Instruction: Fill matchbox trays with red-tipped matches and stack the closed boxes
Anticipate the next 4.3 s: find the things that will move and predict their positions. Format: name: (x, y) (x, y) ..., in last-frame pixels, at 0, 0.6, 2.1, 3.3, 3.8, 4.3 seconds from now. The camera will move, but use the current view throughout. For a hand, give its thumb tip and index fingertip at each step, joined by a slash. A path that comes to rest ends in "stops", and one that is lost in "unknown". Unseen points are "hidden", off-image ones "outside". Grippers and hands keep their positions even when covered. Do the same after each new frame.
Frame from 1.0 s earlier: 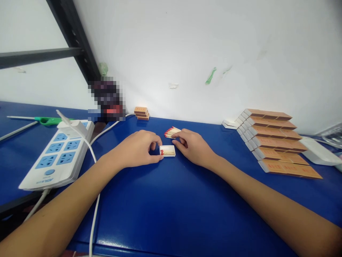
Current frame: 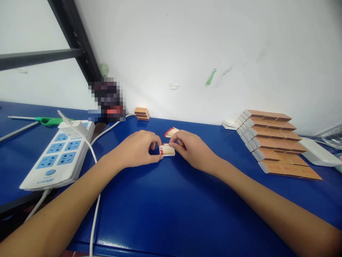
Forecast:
red-tipped match: hidden (170, 138) (165, 147) hidden hidden hidden
red-tipped match: hidden hidden hidden (168, 140) (164, 147) hidden
right hand: (171, 144)/(171, 146) (174, 143)/(170, 140) (170, 147)/(170, 148) (174, 140)/(174, 141) (172, 146)/(171, 147) (174, 140)/(172, 138)

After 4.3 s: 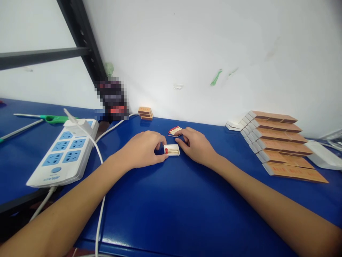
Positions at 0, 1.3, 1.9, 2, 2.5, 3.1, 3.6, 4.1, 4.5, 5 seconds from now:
right hand: (178, 140)/(176, 138) (178, 140)/(175, 137) (179, 139)/(180, 142) (179, 140)/(180, 142) (180, 139)/(181, 142) (177, 140)/(176, 140) (177, 138)/(175, 137) (177, 138)/(175, 137) (178, 138)/(180, 140) (176, 139)/(178, 141)

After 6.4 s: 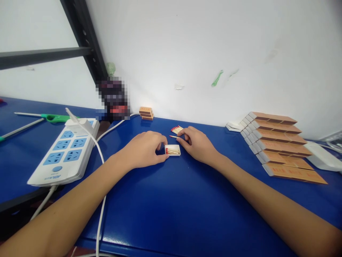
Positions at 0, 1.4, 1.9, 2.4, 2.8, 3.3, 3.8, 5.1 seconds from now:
red-tipped match: hidden hidden (175, 137) (168, 144) hidden hidden hidden hidden
right hand: (179, 139)/(179, 139) (180, 138)/(177, 136) (180, 137)/(181, 140) (174, 144)/(174, 145) (181, 138)/(177, 136) stops

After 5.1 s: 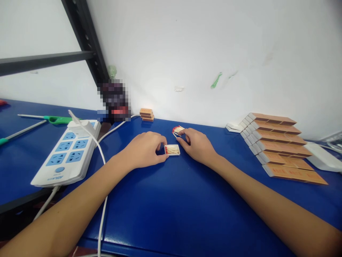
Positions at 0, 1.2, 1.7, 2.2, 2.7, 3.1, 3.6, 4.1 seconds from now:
small bunch of red-tipped matches: (176, 136) (176, 140) (175, 140) (171, 147) hidden hidden hidden hidden
right hand: (179, 138)/(179, 138) (184, 139)/(185, 142) (179, 140)/(181, 142) (176, 146)/(178, 148) (175, 149)/(176, 151) (175, 152)/(178, 153) (175, 151)/(178, 152) (174, 151)/(175, 153)

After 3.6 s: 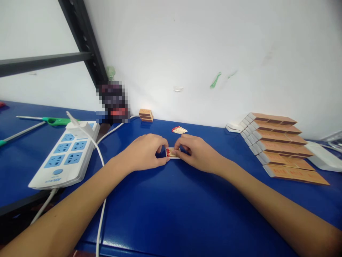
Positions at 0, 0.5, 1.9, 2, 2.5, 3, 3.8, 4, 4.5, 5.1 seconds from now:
red-tipped match: hidden hidden hidden (177, 135) (178, 138) (171, 148) hidden hidden hidden hidden
right hand: (175, 151)/(177, 153) (174, 152)/(174, 154) (182, 140)/(179, 137) (182, 139)/(179, 136) (181, 137)/(183, 140) (176, 146)/(177, 148) (180, 138)/(180, 139) (180, 139)/(183, 141) stops

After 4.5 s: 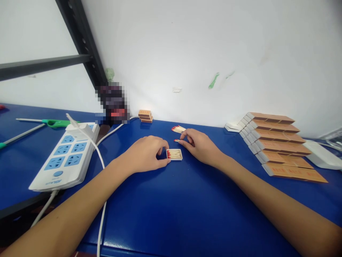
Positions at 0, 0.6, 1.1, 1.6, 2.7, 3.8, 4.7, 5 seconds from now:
small bunch of red-tipped matches: hidden hidden (179, 137) (179, 137) (180, 140) (173, 150) hidden hidden
right hand: (180, 141)/(182, 142) (181, 141)/(182, 141) (181, 142)/(182, 143) (182, 142)/(183, 145) (183, 140)/(184, 141) (180, 148)/(178, 150) (175, 151)/(176, 152) (177, 152)/(173, 155)

